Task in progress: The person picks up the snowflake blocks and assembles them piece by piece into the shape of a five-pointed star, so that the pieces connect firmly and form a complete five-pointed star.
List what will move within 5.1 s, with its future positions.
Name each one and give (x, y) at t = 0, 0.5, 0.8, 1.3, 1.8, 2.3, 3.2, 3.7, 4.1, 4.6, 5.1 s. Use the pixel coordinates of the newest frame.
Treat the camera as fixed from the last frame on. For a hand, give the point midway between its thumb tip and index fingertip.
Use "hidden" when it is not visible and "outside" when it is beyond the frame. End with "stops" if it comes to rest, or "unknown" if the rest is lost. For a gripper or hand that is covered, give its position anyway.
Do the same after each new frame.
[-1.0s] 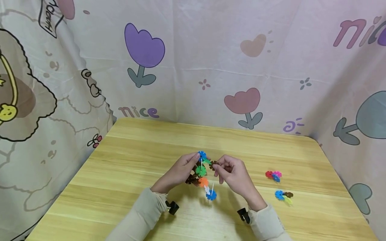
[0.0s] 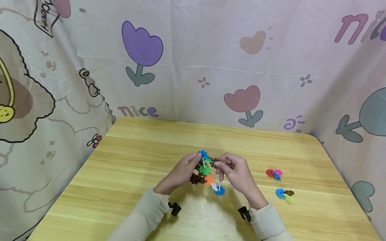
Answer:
multicolored snowflake block assembly: (205, 173) (204, 175) (205, 179) (203, 178) (203, 179) (204, 184) (206, 183) (206, 183) (206, 183) (205, 183) (202, 180)
brown snowflake block: (215, 163) (211, 165) (209, 165) (207, 162) (208, 166) (211, 171) (213, 169) (213, 169) (213, 170) (212, 168) (208, 166)
red, pink and blue snowflake block cluster: (274, 174) (274, 174) (274, 174) (274, 174) (274, 174) (270, 172) (223, 157) (220, 158) (219, 159) (211, 163) (219, 164)
left hand: (203, 157) (203, 158) (208, 169) (204, 168) (204, 171) (206, 176) (209, 175) (209, 174) (209, 175) (209, 175) (204, 171)
right hand: (211, 166) (210, 168) (207, 168) (238, 160) (280, 169) (271, 174) (224, 166) (223, 168) (221, 168) (217, 171) (219, 167)

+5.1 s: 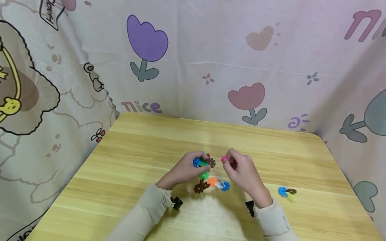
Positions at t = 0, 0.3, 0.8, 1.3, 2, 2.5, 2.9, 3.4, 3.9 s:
multicolored snowflake block assembly: (205, 176) (197, 173) (195, 173) (195, 174) (197, 170) (198, 171) stops
brown snowflake block: (211, 163) (203, 158) (199, 158) (201, 160) (203, 155) (203, 156) (204, 158) stops
red, pink and blue snowflake block cluster: (224, 160) (222, 161) (207, 159) (209, 155) (211, 153) (211, 154) (212, 156) (211, 157) (210, 160)
left hand: (207, 168) (200, 163) (197, 164) (199, 163) (200, 157) (201, 159) stops
right hand: (222, 164) (218, 166) (202, 157) (207, 154) (216, 158) (214, 162) (214, 163) (211, 160) (208, 164)

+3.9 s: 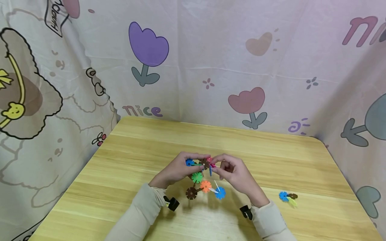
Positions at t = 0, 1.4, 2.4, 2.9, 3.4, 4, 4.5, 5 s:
multicolored snowflake block assembly: (198, 178) (203, 180) (204, 180) stops
brown snowflake block: (204, 164) (211, 167) stops
red, pink and blue snowflake block cluster: (210, 164) (217, 154) (221, 158) stops
left hand: (204, 163) (207, 168) stops
right hand: (208, 168) (215, 159) (219, 156) stops

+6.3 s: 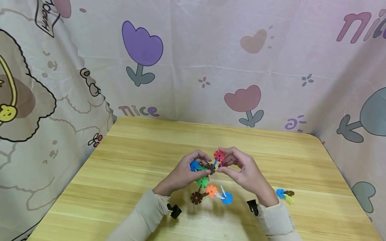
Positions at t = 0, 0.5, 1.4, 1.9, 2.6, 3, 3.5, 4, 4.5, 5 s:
multicolored snowflake block assembly: (203, 182) (196, 184) (200, 189) (198, 187) (195, 181) (195, 181) (194, 181) (196, 181) stops
brown snowflake block: (210, 169) (206, 174) (206, 177) (202, 176) (197, 170) (197, 168) (196, 168) (197, 168) stops
red, pink and blue snowflake block cluster: (219, 157) (215, 160) (210, 161) (208, 160) (199, 154) (199, 153) (198, 152) (198, 152) stops
light green snowflake block: hidden hidden hidden hidden hidden (203, 161) (203, 160) (210, 161) (215, 162) (216, 160)
left hand: (207, 168) (207, 168) (209, 167) (208, 168) (200, 161) (199, 159) (198, 160) (200, 158) stops
right hand: (214, 162) (212, 165) (208, 164) (206, 165) (206, 161) (198, 158) (199, 162) (205, 164) (211, 168) (210, 165)

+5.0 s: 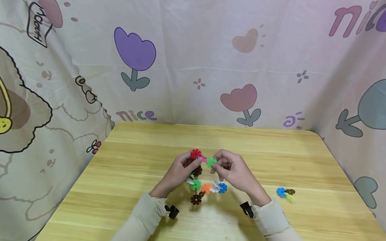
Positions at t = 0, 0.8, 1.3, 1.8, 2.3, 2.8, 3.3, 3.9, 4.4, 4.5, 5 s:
light green snowflake block: (211, 163) (210, 163) (208, 163) (205, 162) (205, 163) (207, 165) (206, 165) (205, 165) (206, 164) stops
blue, brown and yellow snowflake block cluster: (286, 193) (286, 193) (286, 193) (286, 193) (286, 193) (286, 193) (270, 179) (219, 158) (217, 157) stops
left hand: (200, 161) (200, 164) (203, 172) (198, 171) stops
right hand: (208, 167) (206, 167) (203, 166) (205, 164) (240, 163) (284, 189) (272, 183) (222, 166) (218, 166) (218, 166) (215, 167)

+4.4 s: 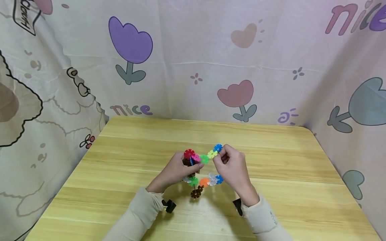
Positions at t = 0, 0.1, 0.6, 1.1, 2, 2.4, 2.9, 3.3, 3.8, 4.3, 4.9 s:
blue, brown and yellow snowflake block cluster: (215, 151) (215, 151) (213, 152) (214, 154) (214, 156) (217, 156) (217, 157) (218, 158) stops
right hand: (215, 161) (215, 161) (212, 161) (212, 152) (211, 153) (214, 153) (213, 153) stops

